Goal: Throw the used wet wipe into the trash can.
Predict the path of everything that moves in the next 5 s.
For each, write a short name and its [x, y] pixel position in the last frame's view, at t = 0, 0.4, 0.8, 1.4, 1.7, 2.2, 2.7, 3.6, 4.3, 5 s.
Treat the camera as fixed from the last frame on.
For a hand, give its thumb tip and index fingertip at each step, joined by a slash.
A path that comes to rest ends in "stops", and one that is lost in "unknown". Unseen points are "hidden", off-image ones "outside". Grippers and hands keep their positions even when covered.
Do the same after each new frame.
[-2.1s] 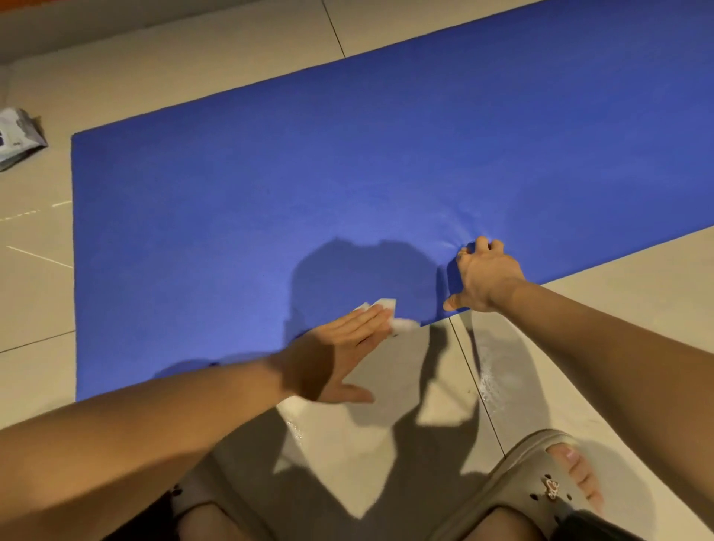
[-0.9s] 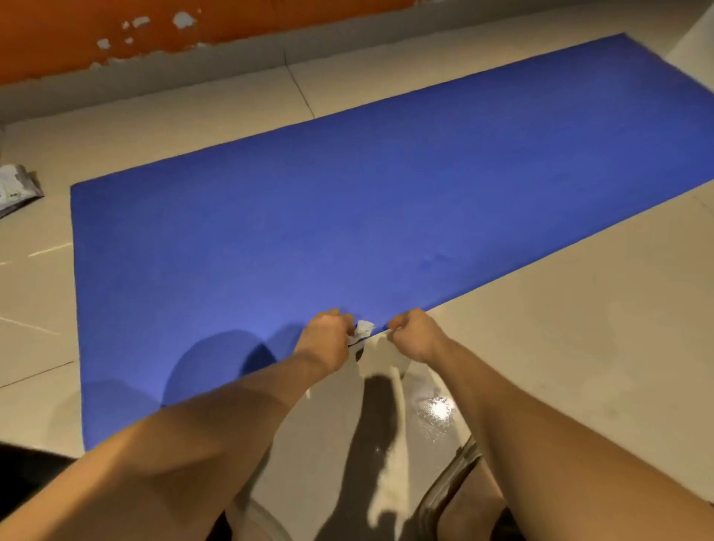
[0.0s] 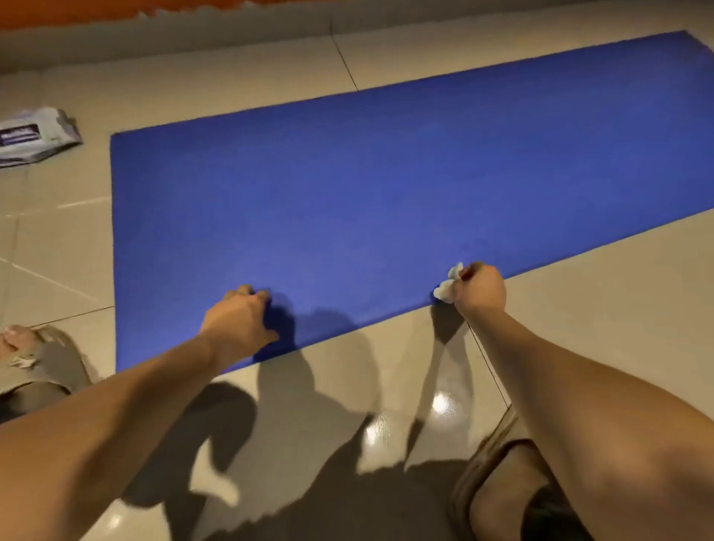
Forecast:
white wet wipe: [450, 284] [451, 276] [435, 275] [440, 291] [383, 314] [404, 308] [349, 319] [344, 314] [299, 329] [352, 313]
left hand: [275, 334]/[266, 302] [270, 344]/[271, 278] [272, 343]/[289, 267] [274, 342]/[290, 266] [273, 343]/[290, 267] [274, 342]/[290, 267] [273, 343]/[290, 267] [277, 342]/[291, 267] [279, 342]/[291, 267] [237, 326]/[262, 264]
right hand: [458, 284]/[460, 285] [445, 283]/[449, 288] [432, 287]/[430, 290] [443, 301]/[439, 303] [388, 311]/[387, 326] [404, 310]/[406, 312] [353, 326]/[350, 331] [345, 330]/[341, 326] [301, 342]/[298, 339] [357, 324]/[355, 324]

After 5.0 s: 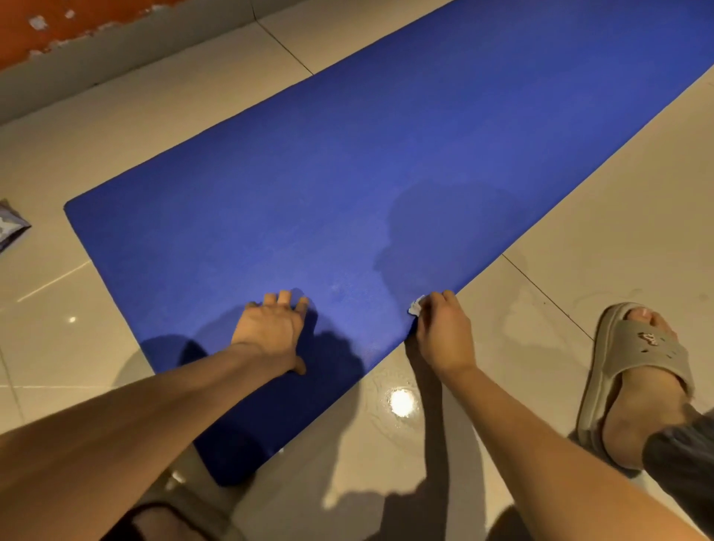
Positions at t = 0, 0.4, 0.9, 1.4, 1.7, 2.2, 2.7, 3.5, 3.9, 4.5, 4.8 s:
white wet wipe: [417, 307] [381, 336] [356, 332] [345, 317] [394, 281] [341, 319] [339, 304] [393, 244] [360, 262] [378, 227] [314, 276]
left hand: [308, 365]/[305, 291] [306, 370]/[295, 267] stops
right hand: [427, 316]/[426, 317] [392, 342]/[390, 342] [372, 344]/[367, 340] [347, 335]/[343, 329] [398, 287]/[404, 283] [358, 333]/[353, 327] [351, 310]/[351, 314] [404, 253]/[403, 256] [367, 266]/[372, 264] [387, 226]/[393, 224] [318, 286]/[325, 281]

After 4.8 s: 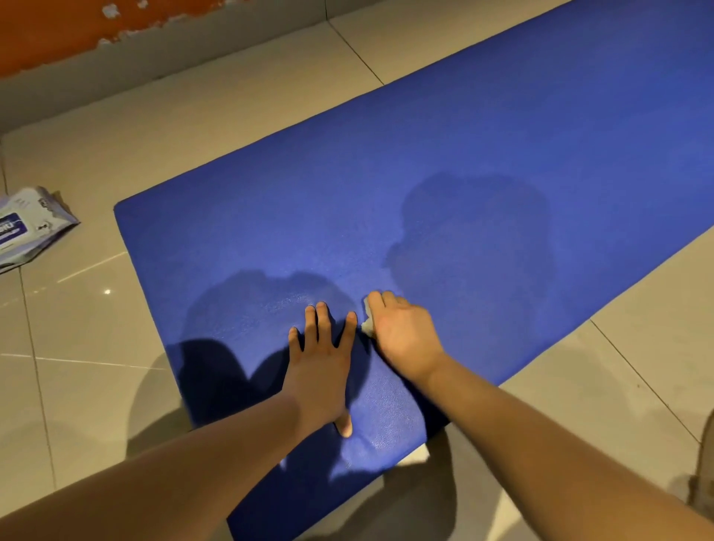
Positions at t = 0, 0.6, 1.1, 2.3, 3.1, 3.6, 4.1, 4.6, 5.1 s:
white wet wipe: [367, 316] [376, 299] [354, 296] [363, 261] [342, 291] [322, 287] [282, 324] [365, 289] [363, 309]
left hand: [354, 426]/[347, 309] [352, 425]/[348, 308] [352, 423]/[347, 309] [267, 393]/[231, 289] stops
right hand: [370, 328]/[379, 323] [387, 305]/[389, 303] [364, 303]/[371, 309] [372, 267]/[374, 273] [350, 301]/[350, 300] [325, 293]/[334, 295] [304, 331]/[297, 336] [372, 287]/[378, 295] [370, 311]/[376, 312]

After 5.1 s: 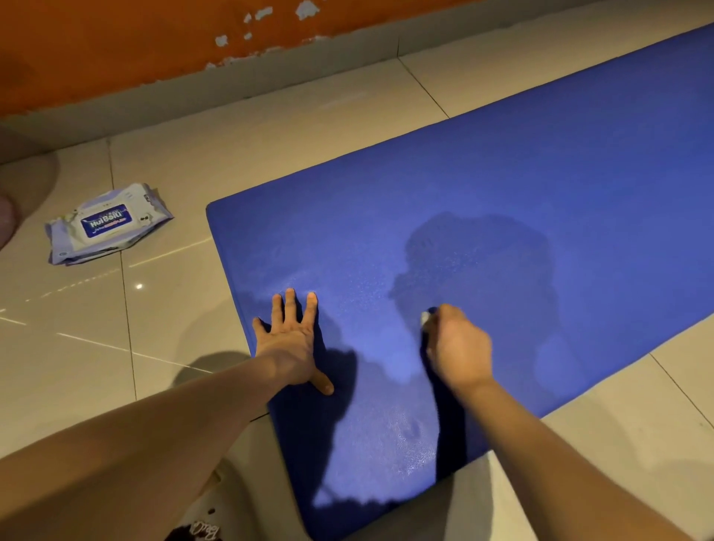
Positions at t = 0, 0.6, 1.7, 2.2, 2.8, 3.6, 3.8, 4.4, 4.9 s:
white wet wipe: [427, 320] [447, 323] [450, 346] [468, 358] [453, 400] [406, 466] [425, 453] [425, 466] [379, 492]
left hand: [332, 392]/[308, 290] [333, 393]/[309, 290] [334, 393]/[310, 290] [333, 393]/[309, 291] [335, 385]/[297, 317] [318, 488]/[308, 362] [322, 484]/[306, 360] stops
right hand: [435, 323]/[440, 324] [454, 323]/[459, 326] [462, 352]/[463, 357] [481, 364]/[485, 373] [463, 411]/[465, 418] [412, 472]/[414, 451] [430, 449]/[436, 439] [433, 466]/[431, 485] [387, 493]/[384, 514]

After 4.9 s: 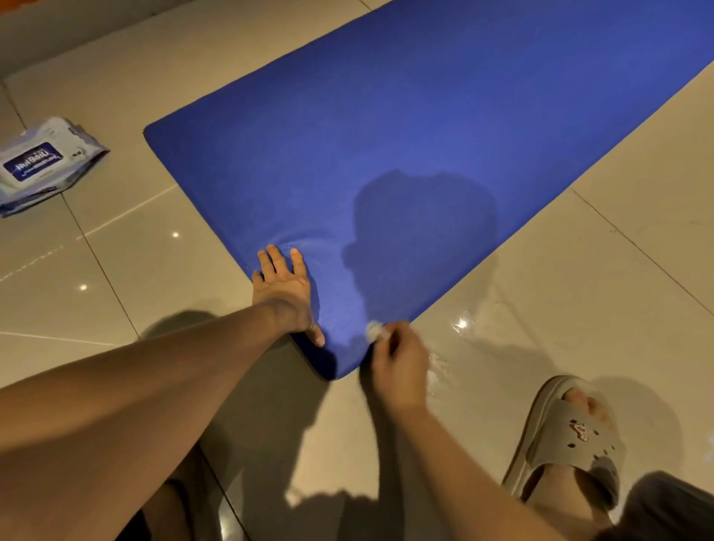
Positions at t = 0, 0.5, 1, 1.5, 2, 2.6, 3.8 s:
white wet wipe: [375, 331] [398, 317] [386, 326] [372, 333] [321, 353] [310, 347] [356, 274]
left hand: [325, 341]/[291, 246] [326, 343]/[291, 245] [328, 344]/[291, 247] [329, 343]/[294, 246] [296, 312]/[284, 228] stops
right hand: [382, 331]/[383, 344] [400, 311]/[400, 328] [394, 322]/[395, 338] [378, 328]/[381, 344] [331, 359]/[333, 364] [324, 352]/[326, 347] [368, 276]/[370, 289]

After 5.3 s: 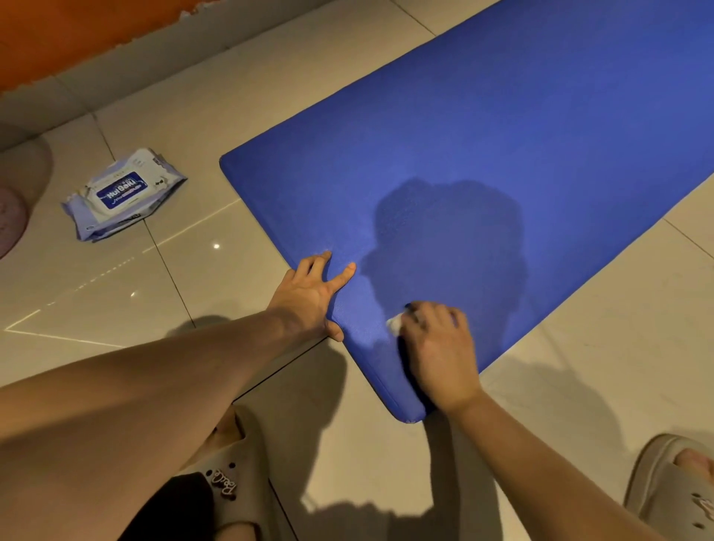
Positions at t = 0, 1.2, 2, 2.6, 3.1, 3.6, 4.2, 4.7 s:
white wet wipe: [396, 323] [426, 272] [418, 272] [358, 296] [350, 297] [347, 293] [333, 291] [356, 252]
left hand: [349, 332]/[353, 259] [350, 329]/[352, 258] [353, 333]/[342, 255] [335, 308]/[311, 233] [336, 307]/[312, 233] [335, 306]/[312, 233] [330, 300]/[311, 232] [325, 292]/[312, 232]
right hand: [418, 335]/[412, 329] [399, 310]/[426, 275] [399, 301]/[424, 269] [346, 335]/[356, 296] [348, 339]/[343, 300] [341, 333]/[340, 295] [331, 333]/[330, 293] [331, 289]/[353, 257]

